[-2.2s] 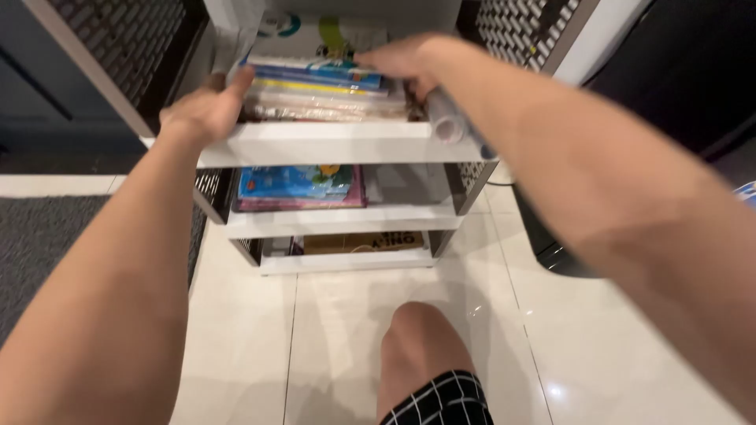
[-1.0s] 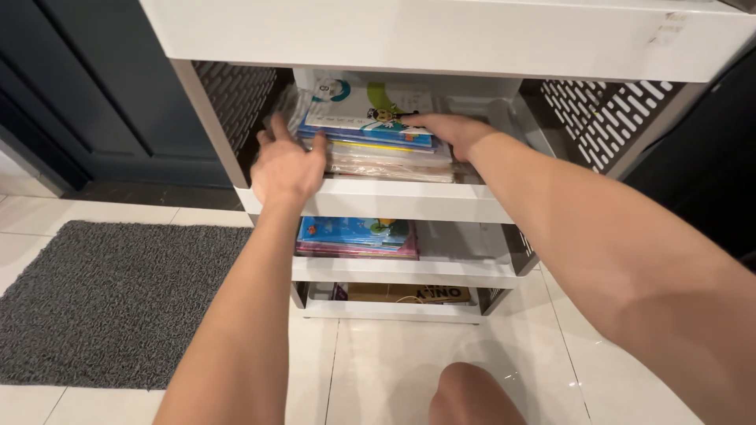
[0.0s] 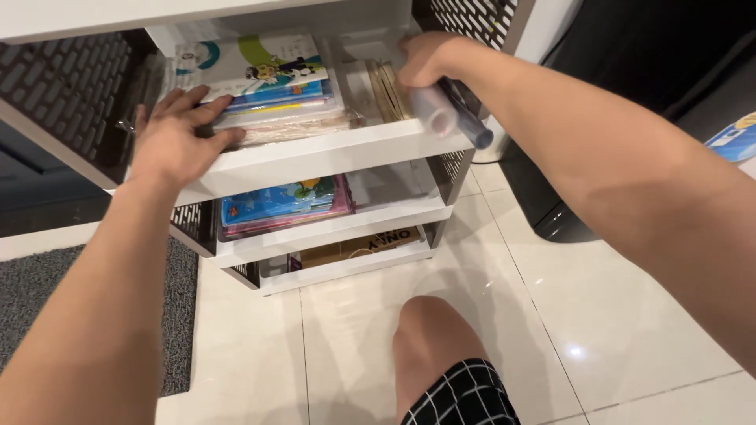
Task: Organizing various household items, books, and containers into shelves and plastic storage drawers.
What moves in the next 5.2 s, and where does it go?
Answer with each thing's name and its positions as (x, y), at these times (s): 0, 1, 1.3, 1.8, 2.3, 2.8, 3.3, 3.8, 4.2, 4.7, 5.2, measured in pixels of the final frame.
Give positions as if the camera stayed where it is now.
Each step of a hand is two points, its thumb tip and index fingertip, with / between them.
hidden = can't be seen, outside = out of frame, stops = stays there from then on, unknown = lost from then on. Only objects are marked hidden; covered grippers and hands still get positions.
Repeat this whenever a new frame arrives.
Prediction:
wood-grain glasses case: hidden hidden hidden (360, 48) (205, 196) outside hidden hidden hidden hidden hidden
bluish roll of plastic film: (465, 118) hidden hidden (354, 173) stops
left hand: (241, 136)/(229, 100) (224, 136)/(213, 101) (215, 137)/(207, 102) (209, 141)/(208, 104) (200, 215)/(199, 161) (25, 360)/outside unknown
right hand: (402, 89)/(406, 49) (382, 114)/(382, 98) (390, 106)/(367, 63) (363, 14)/(372, 12) (209, 156)/(203, 189) (5, 330)/(39, 252) unknown

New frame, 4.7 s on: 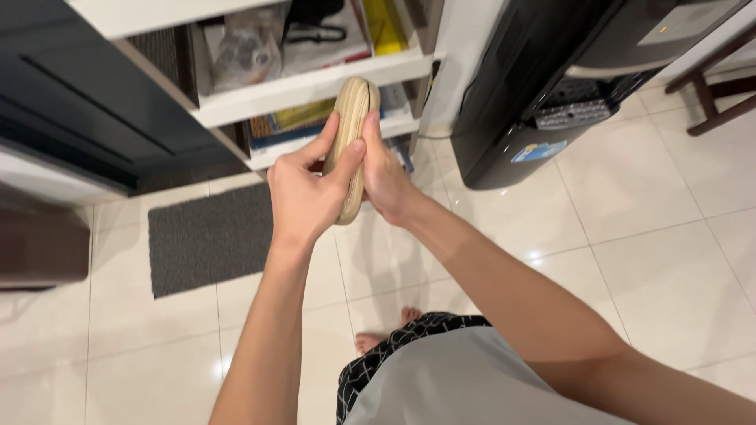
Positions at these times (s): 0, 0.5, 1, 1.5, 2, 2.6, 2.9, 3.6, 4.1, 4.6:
wood-grain glasses case: (351, 144) outside hidden outside hidden outside hidden hidden hidden hidden
left hand: (360, 146)/(334, 114) (394, 20)/outside unknown
right hand: (376, 116)/(326, 133) outside unknown

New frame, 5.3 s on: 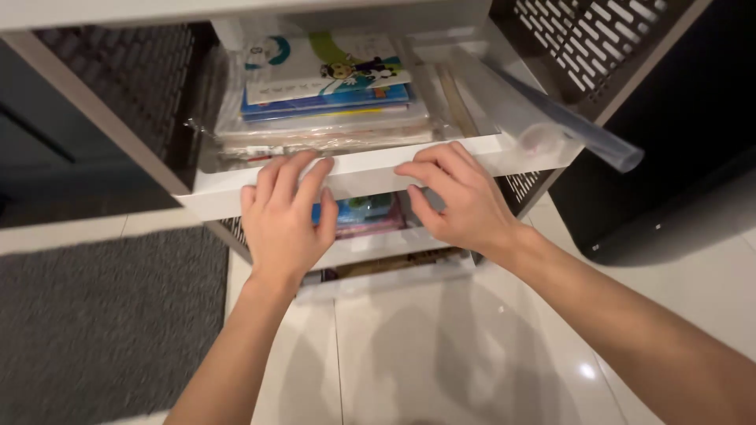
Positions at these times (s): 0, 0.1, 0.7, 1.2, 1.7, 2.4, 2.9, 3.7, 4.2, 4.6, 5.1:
stack of plastic-wrapped books with white cartoon cover: (325, 92) (325, 92) (318, 114) (296, 116) (312, 105) (234, 107) hidden hidden hidden hidden hidden
stack of blue bear notebooks: (357, 210) (357, 210) (357, 210) (357, 210) (357, 210) (357, 210) (291, 216) (304, 218) (298, 220) (292, 225) (323, 218)
left hand: (323, 192)/(328, 166) (326, 204)/(325, 173) (293, 186)/(259, 108) (321, 219)/(346, 115) (350, 184)/(345, 99) (297, 248)/(284, 208) (265, 232)/(225, 206) (266, 232)/(246, 212) (284, 239)/(225, 210) (261, 226)/(221, 214) (290, 237)/(250, 201)
right hand: (415, 189)/(402, 173) (413, 189)/(406, 172) (391, 202)/(404, 192) (378, 213)/(389, 203) (389, 210)/(393, 193) (380, 247)/(387, 220) (356, 219)/(377, 216) (365, 201)/(363, 211) (351, 187)/(358, 184) (341, 206)/(339, 205) (373, 177)/(370, 186)

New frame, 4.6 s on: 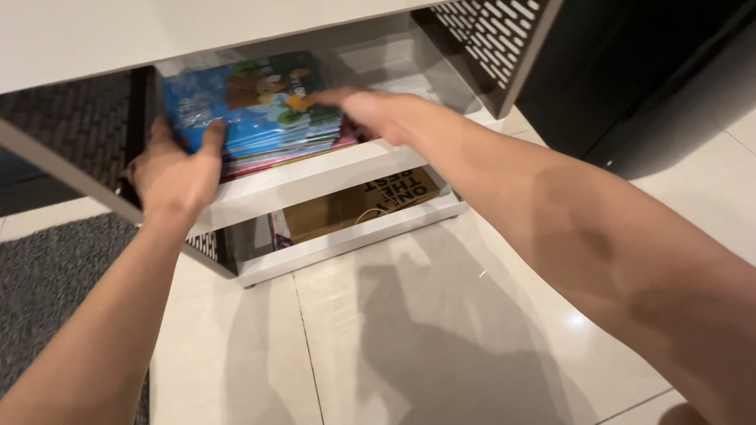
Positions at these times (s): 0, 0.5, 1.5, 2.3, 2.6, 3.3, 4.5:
stack of blue bear notebooks: (252, 109) (289, 99) (362, 98) (340, 106) (345, 115) (383, 106) (370, 128)
left hand: (215, 124)/(162, 116) (250, 121)/(196, 88) (341, 138)/(315, 97) (341, 164)/(323, 125) (333, 151)/(314, 124) (252, 166)/(204, 128) (278, 335)/(314, 295)
right hand: (315, 101)/(312, 112) (351, 72)/(348, 86) (349, 110)/(340, 115) (389, 102)/(406, 80) (392, 122)/(415, 115) (402, 116)/(419, 85) (410, 239)/(370, 214)

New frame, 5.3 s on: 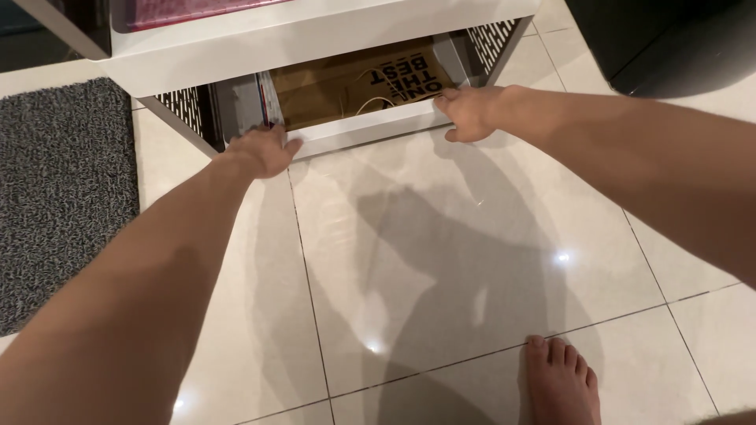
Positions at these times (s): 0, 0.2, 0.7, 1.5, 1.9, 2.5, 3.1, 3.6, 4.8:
brown paper bag with black lettering: (358, 85) (358, 85) (375, 74) hidden hidden hidden hidden hidden hidden
High Quality Leaf paper pack: hidden hidden (323, 94) (323, 94) (323, 94) (354, 29) (364, 32) (386, 28) (348, 48)
left hand: (298, 141)/(280, 128) (308, 117)/(296, 123) (257, 54)/(266, 66) (226, 58)/(232, 62) (217, 100)/(208, 89) (243, 86)/(231, 58) (248, 104)/(238, 72) (245, 117)/(241, 92) (330, 85)/(314, 67)
right hand: (450, 136)/(440, 101) (430, 125)/(440, 92) (407, 110)/(419, 82) (428, 80)/(434, 34) (429, 83)/(430, 80) (379, 99)/(411, 71) (417, 57)/(418, 53) (421, 28)/(417, 40) (384, 20)/(370, 25)

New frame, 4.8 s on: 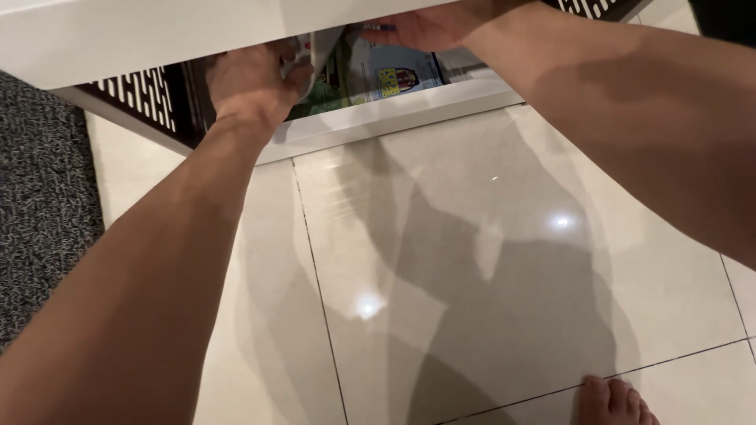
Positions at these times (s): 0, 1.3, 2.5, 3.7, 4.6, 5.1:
High Quality Leaf paper pack: (321, 50) hidden hidden (430, 217) (396, 206) (470, 160)
bunch of blue-green school brochures: (378, 77) (282, 68) (281, 71) (430, 195) (377, 192) (355, 207)
left hand: (310, 72)/(288, 48) (295, 67)/(271, 61) (253, 58)/(251, 56) (373, 203)/(380, 188) (354, 190)/(359, 182) (310, 213)/(310, 184)
right hand: outside outside/(346, 5) (604, 362)/(610, 359) (560, 314)/(553, 285) (552, 311)/(549, 289) (544, 307)/(539, 285)

